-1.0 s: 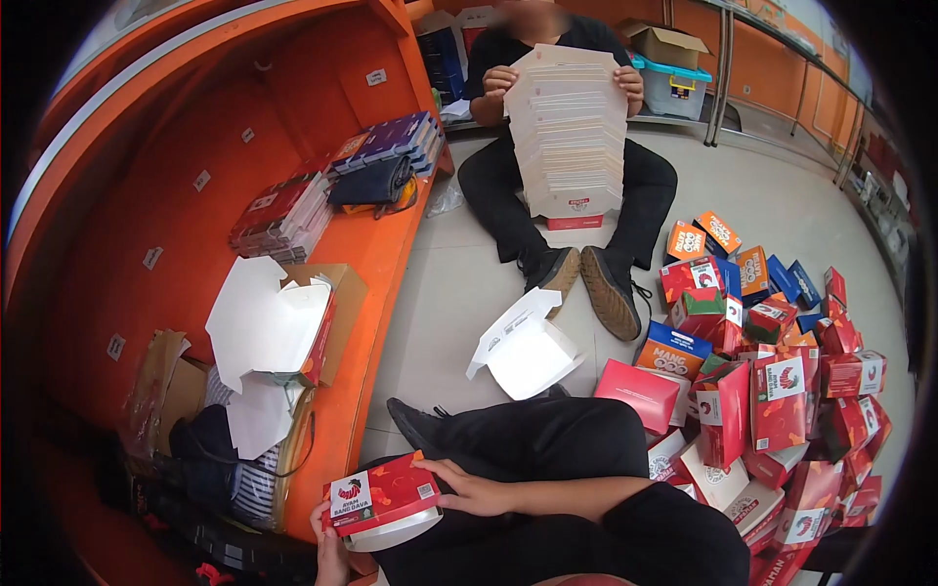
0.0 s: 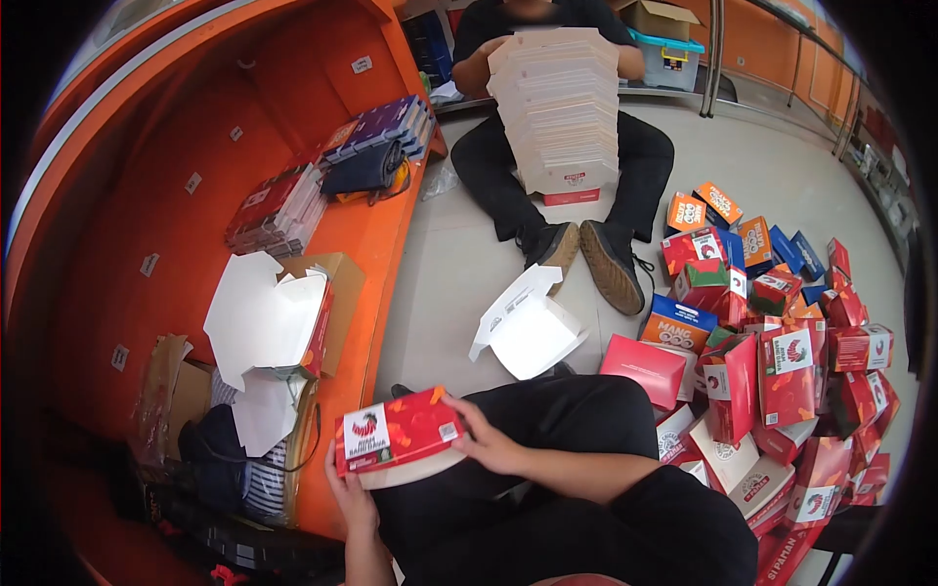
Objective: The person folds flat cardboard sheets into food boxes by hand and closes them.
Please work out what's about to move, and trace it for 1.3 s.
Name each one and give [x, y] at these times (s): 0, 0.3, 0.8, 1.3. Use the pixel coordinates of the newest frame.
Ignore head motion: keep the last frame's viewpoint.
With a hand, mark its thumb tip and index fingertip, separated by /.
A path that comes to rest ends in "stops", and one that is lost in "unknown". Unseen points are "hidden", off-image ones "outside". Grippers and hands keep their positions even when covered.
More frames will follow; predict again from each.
red Ayam Bang Dava food box: [400, 435] [434, 362] [453, 337] [427, 362]
left hand: [347, 468]/[331, 440] [381, 407]/[364, 381] [392, 373]/[373, 342] [358, 388]/[348, 362]
right hand: [450, 444]/[446, 398] [501, 385]/[495, 334] [508, 377]/[519, 321] [481, 422]/[487, 388]

